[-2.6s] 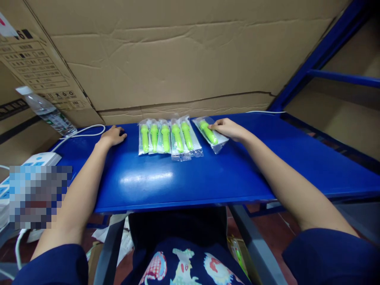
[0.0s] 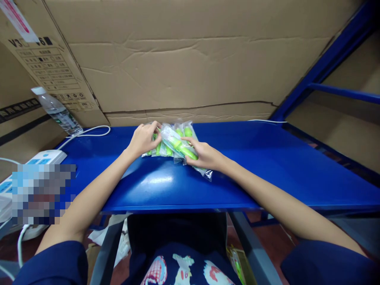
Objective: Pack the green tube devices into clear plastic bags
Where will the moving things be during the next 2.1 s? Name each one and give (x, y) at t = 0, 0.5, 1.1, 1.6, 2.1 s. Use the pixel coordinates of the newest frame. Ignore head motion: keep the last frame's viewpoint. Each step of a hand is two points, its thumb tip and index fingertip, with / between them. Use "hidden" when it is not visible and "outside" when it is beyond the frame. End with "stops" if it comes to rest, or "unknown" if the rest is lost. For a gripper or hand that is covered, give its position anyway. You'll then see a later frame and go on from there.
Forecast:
left hand: (161, 135)/(161, 129) (165, 136)/(164, 131) (154, 127)/(155, 128) (155, 129)/(156, 129) (158, 147)/(159, 139)

